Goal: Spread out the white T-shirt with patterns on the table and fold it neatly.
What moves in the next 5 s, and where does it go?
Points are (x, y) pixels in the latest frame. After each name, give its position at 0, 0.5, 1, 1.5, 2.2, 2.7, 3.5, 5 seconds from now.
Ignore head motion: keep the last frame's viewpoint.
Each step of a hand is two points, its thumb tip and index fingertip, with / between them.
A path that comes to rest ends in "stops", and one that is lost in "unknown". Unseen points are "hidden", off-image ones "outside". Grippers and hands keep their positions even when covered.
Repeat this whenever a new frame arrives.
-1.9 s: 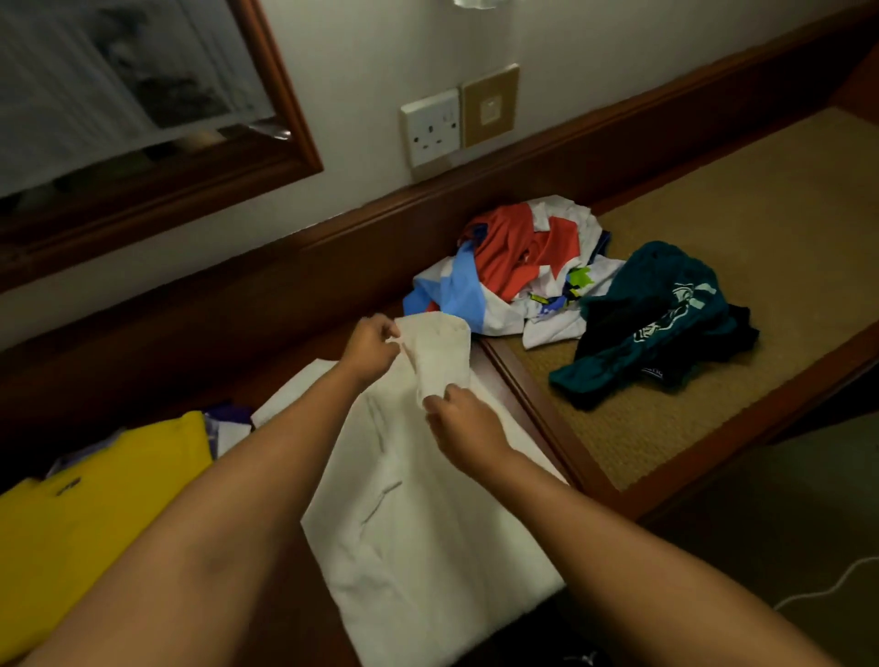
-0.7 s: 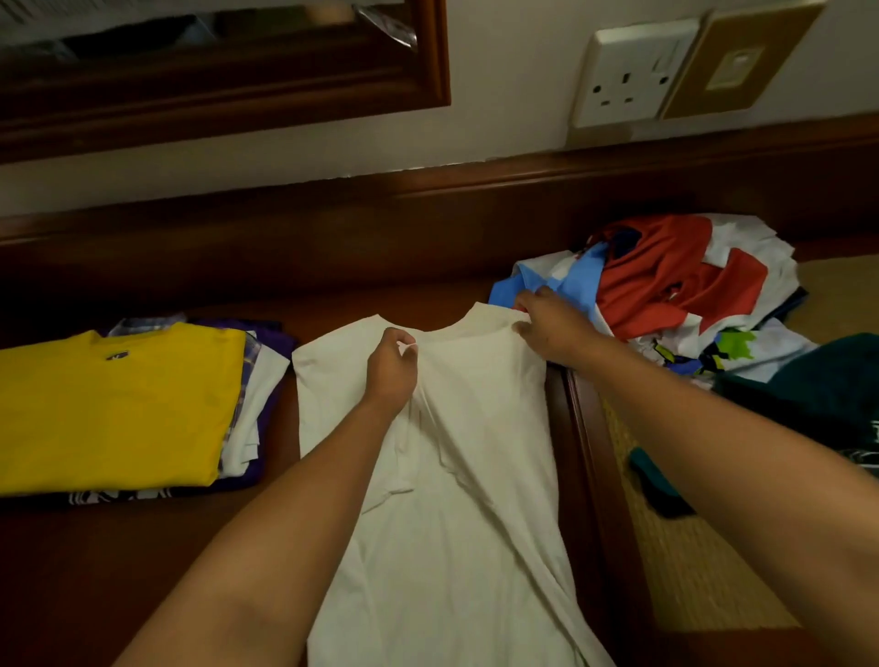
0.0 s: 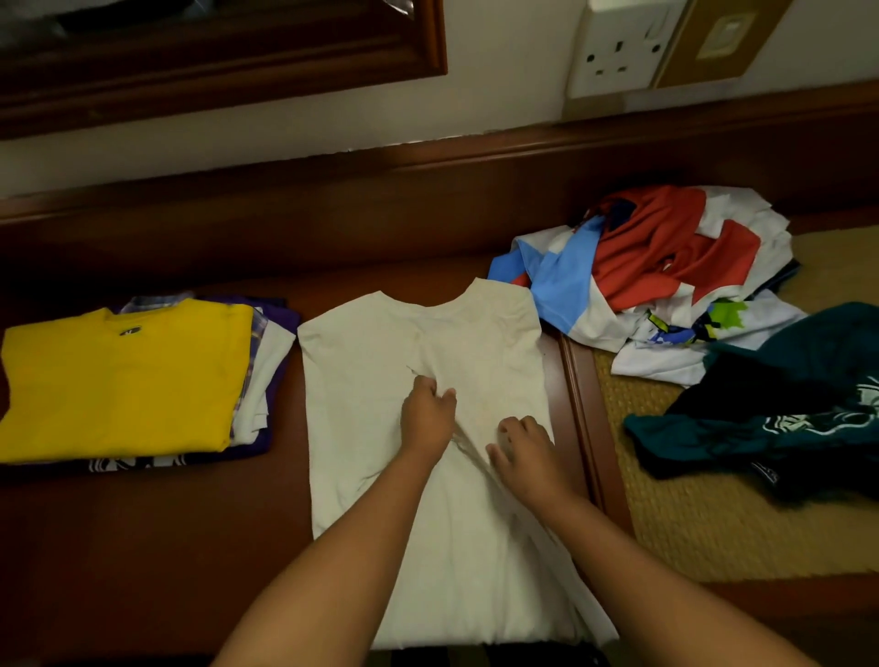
white T-shirt with football player print: (446, 461) (442, 457) (438, 455) (438, 470) (437, 479) (441, 500) (434, 503) (436, 580)
left hand: (449, 390)/(439, 395) (415, 412)/(402, 390) (460, 469)/(454, 429) (534, 578)/(563, 548) (551, 566)/(560, 555) (545, 568)/(556, 557) outside/(346, 648) outside
right hand: (489, 445)/(499, 436) (507, 411)/(504, 394) (552, 496)/(545, 472) (603, 658)/(627, 628) (590, 645)/(597, 640) outside (552, 661)/(562, 629) outside

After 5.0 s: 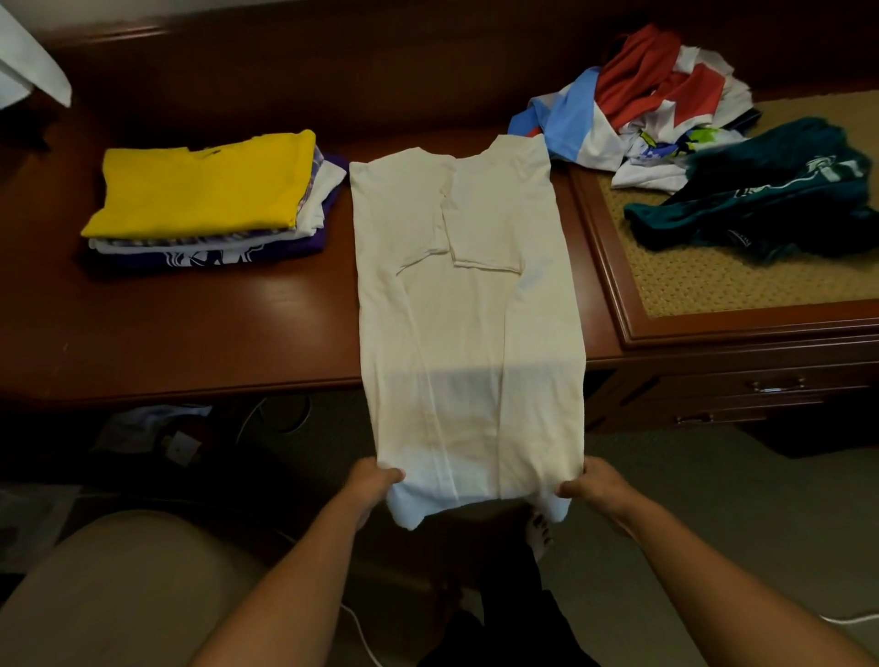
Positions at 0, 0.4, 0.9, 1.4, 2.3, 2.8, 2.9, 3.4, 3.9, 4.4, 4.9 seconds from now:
white T-shirt with football player print: (470, 323) (468, 326) (469, 344) (466, 358) (458, 282) (462, 247) (461, 247) (458, 249) (461, 247) stops
left hand: (403, 473)/(395, 464) (396, 490)/(389, 477) (401, 516)/(391, 507) (376, 546)/(375, 545) (346, 379)/(365, 358) (359, 225)/(369, 220) (358, 212)/(366, 208) (379, 246)/(378, 250) (367, 246)/(361, 254) (367, 251)/(367, 265) (377, 322)/(365, 324)
right hand: (558, 494)/(554, 472) (552, 513)/(554, 496) (561, 525)/(555, 506) (593, 547)/(586, 541) (599, 340)/(598, 326) (551, 211)/(545, 201) (546, 188)/(543, 182) (520, 241)/(538, 240) (536, 238)/(548, 234) (537, 228)/(534, 227) (544, 269)/(565, 258)

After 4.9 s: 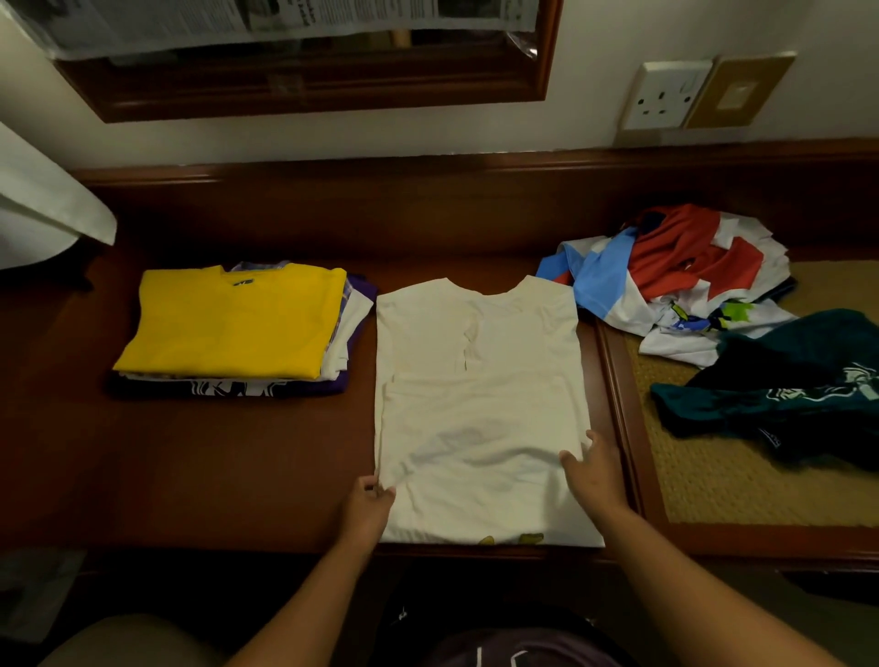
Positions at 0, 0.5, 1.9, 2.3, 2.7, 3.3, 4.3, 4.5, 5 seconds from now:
white T-shirt with football player print: (482, 413) (482, 419) (482, 435) (484, 442) (483, 442) (487, 437) (487, 374) (485, 364) (480, 345)
left hand: (392, 491)/(380, 486) (385, 535)/(383, 531) (377, 556)/(380, 547) (364, 555)/(363, 557) (379, 550)/(381, 553) (363, 511)/(364, 503) (365, 368)/(369, 364) (370, 340)/(374, 338) (383, 296)/(384, 299)
right hand: (564, 454)/(586, 435) (581, 519)/(586, 521) (607, 567)/(596, 556) (600, 557)/(600, 571) (614, 565)/(610, 562) (638, 531)/(621, 515) (610, 362)/(600, 359) (602, 336)/(591, 334) (577, 292)/(563, 294)

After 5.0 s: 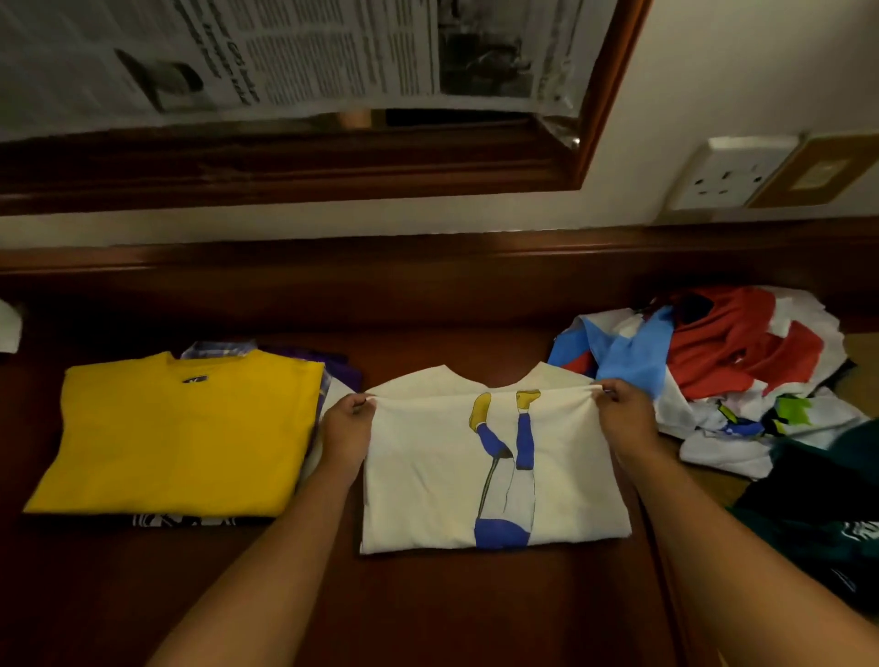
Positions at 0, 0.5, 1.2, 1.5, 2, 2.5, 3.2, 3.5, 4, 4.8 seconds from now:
white T-shirt with football player print: (490, 461) (488, 456) (484, 456) (485, 456) (490, 459) (491, 465) (490, 464) (501, 509) (509, 577) (486, 607)
left hand: (369, 399)/(371, 399) (395, 422)/(390, 404) (435, 419)/(409, 388) (432, 436)/(410, 401) (438, 486)/(420, 445) (441, 518)/(423, 473) (382, 486)/(370, 474) (383, 532)/(377, 522) (430, 593)/(424, 562) (534, 573)/(539, 563)
right hand: (604, 391)/(587, 392) (568, 416)/(578, 388) (507, 416)/(529, 383) (511, 429)/(527, 390) (510, 479)/(519, 436) (499, 511)/(510, 463) (579, 460)/(602, 454) (597, 516)/(603, 488) (617, 582)/(622, 529) (595, 612)/(585, 579)

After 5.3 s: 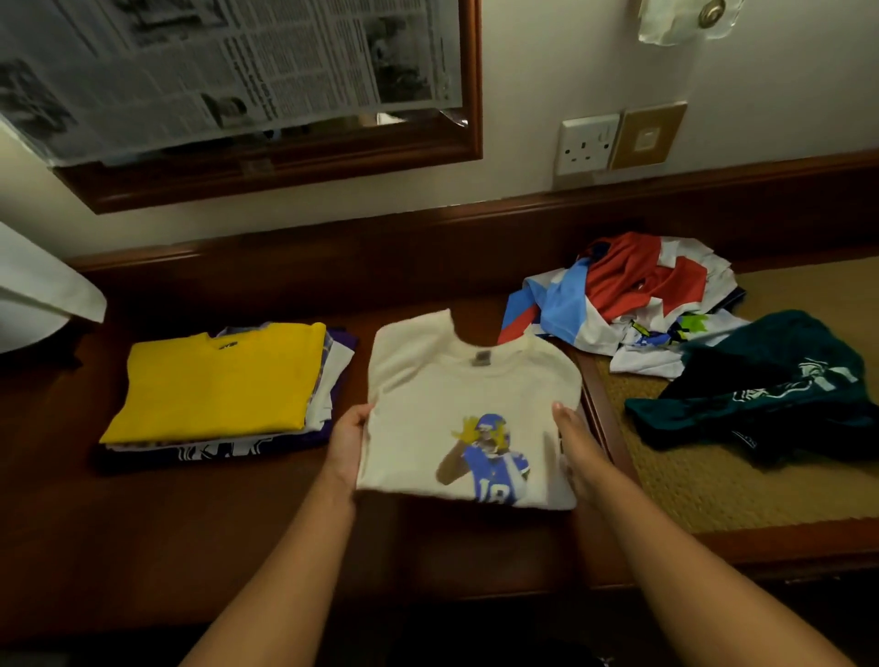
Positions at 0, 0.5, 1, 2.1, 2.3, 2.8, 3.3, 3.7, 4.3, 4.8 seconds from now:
white T-shirt with football player print: (470, 417) (463, 453) (468, 458) (465, 470) (472, 460) (469, 461) (468, 463) (467, 461) (407, 488) (261, 545)
left hand: (381, 412)/(401, 410) (364, 504)/(358, 504) (353, 502)/(351, 502) (359, 471)/(356, 478) (360, 470)/(356, 476) (376, 461)/(356, 432) (375, 453)/(373, 436) (375, 456)/(377, 433) (288, 515)/(299, 476) (115, 580)/(140, 535)
right hand: (552, 400)/(546, 406) (553, 467)/(566, 466) (575, 477)/(585, 458) (368, 383)/(369, 384) (404, 384)/(402, 378) (541, 446)/(570, 424) (546, 452)/(544, 417) (540, 454)/(548, 416) (486, 475)/(484, 425) (316, 541)/(328, 484)

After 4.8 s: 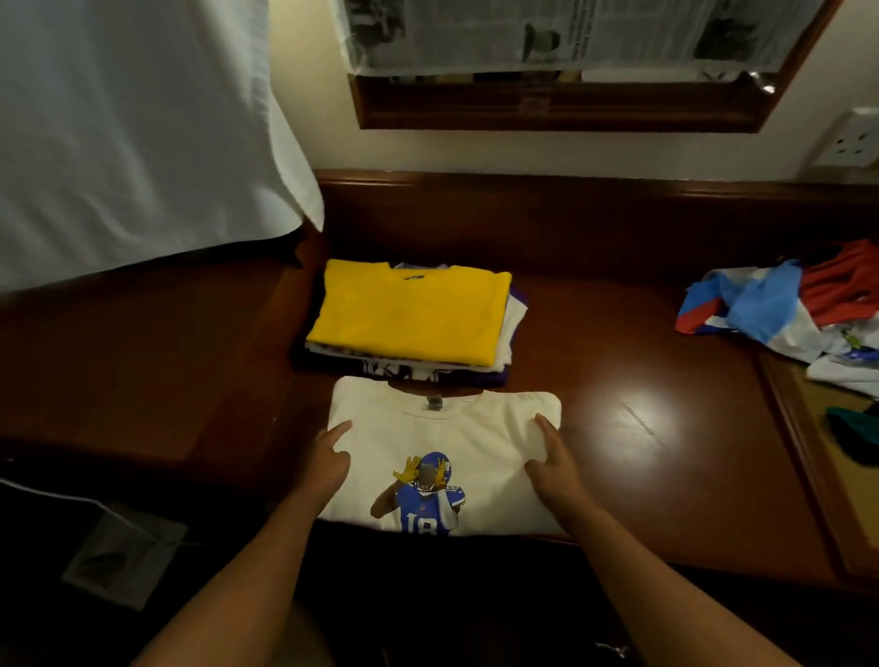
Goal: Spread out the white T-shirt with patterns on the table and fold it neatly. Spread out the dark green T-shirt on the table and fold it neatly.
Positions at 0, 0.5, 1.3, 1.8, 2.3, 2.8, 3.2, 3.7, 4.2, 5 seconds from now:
white T-shirt with football player print: (442, 462) (402, 448) (404, 451) (383, 431) stops
dark green T-shirt: (857, 432) (857, 432) (857, 432) (857, 432) (857, 432) (857, 432) (857, 432) outside (873, 444) (878, 436)
left hand: (337, 458)/(351, 426) (282, 440)/(303, 408) (325, 452)/(318, 419) (340, 457)/(335, 428) (496, 470)/(484, 439) (809, 481)/(768, 439) outside outside outside outside
right hand: (532, 465)/(537, 419) (467, 458)/(476, 415) (418, 456)/(448, 425) (428, 463)/(452, 434) (565, 492)/(588, 462) outside outside outside outside outside

